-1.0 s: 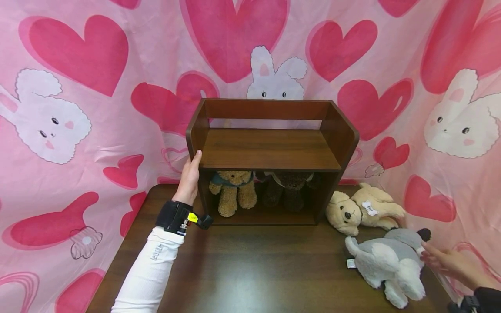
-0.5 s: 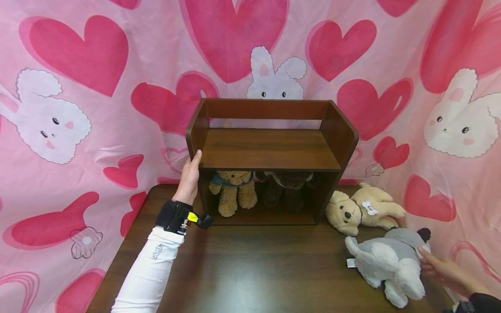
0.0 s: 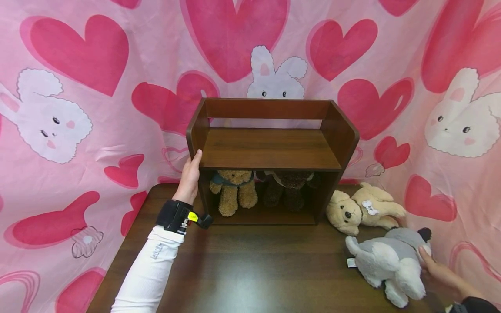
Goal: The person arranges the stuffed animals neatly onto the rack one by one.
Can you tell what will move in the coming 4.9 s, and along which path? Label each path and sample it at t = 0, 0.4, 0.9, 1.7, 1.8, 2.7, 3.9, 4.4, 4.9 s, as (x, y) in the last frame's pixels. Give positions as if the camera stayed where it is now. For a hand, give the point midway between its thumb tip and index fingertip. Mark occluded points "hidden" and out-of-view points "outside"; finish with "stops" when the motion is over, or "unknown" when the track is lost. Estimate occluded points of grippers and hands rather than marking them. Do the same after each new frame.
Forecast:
gray and white plush husky: (393, 261) (393, 261) (393, 261) (393, 261) (392, 260) (393, 262) hidden (398, 241) (396, 239)

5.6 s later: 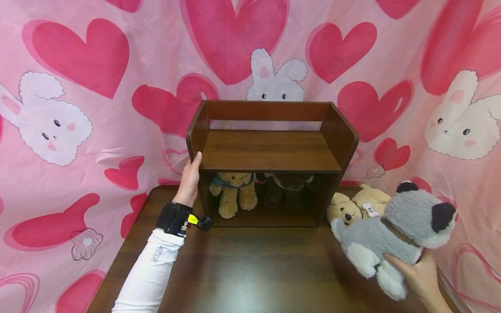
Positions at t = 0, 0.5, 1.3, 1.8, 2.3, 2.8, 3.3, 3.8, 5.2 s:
gray and white plush husky: (393, 237) (393, 232) (393, 220) (392, 210) (390, 202) (382, 194) (379, 186) (372, 179) (349, 154)
right hand: (402, 243) (400, 240) (395, 231) (394, 222) (388, 215) (379, 206) (375, 197) (367, 191) (343, 166)

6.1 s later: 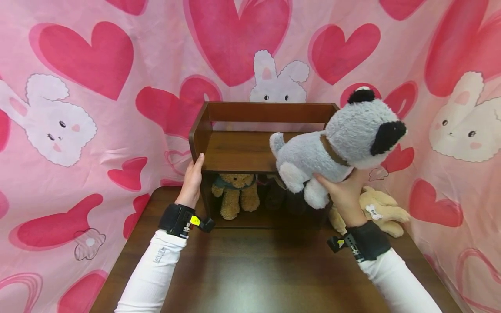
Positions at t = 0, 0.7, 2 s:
gray and white plush husky: (333, 150) (320, 146) (294, 131)
right hand: (330, 159) (320, 154) (298, 136)

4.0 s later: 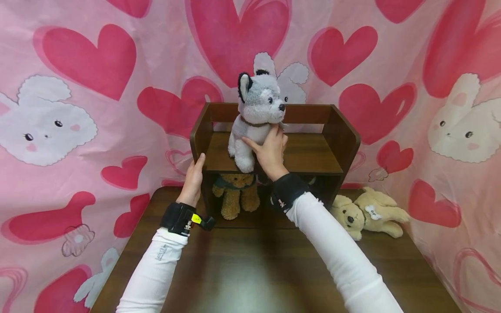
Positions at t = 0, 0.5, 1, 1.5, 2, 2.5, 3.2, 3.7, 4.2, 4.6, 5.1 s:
gray and white plush husky: (256, 120) (244, 118) (235, 117) stops
right hand: (257, 127) (249, 125) (239, 126) (242, 136) (244, 151) (246, 167) (258, 193) (271, 211) (283, 226) (293, 228) (304, 230)

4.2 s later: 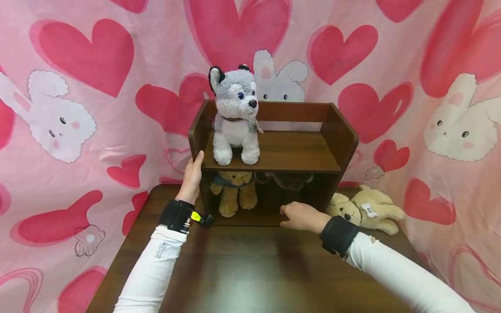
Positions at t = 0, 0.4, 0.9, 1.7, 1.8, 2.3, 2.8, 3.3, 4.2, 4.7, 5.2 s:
right hand: (282, 224) (292, 225) (303, 228) (317, 233) (319, 233) (332, 236) (339, 233) (349, 226) (356, 214) (359, 212) (362, 212)

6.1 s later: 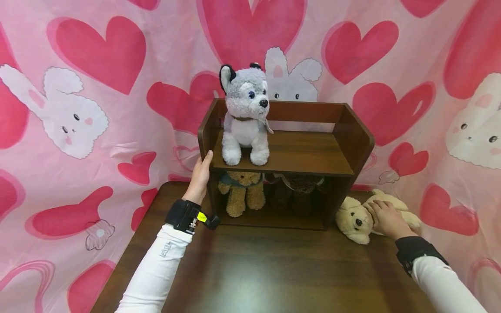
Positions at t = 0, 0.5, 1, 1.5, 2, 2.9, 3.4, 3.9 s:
cream plush puppy: (374, 216) (374, 216) (374, 216) (374, 216) (375, 219) (376, 227) (378, 230) (379, 234)
right hand: (372, 213) (376, 215) (372, 216) (373, 218) (370, 224) (370, 232) (371, 233) (373, 237)

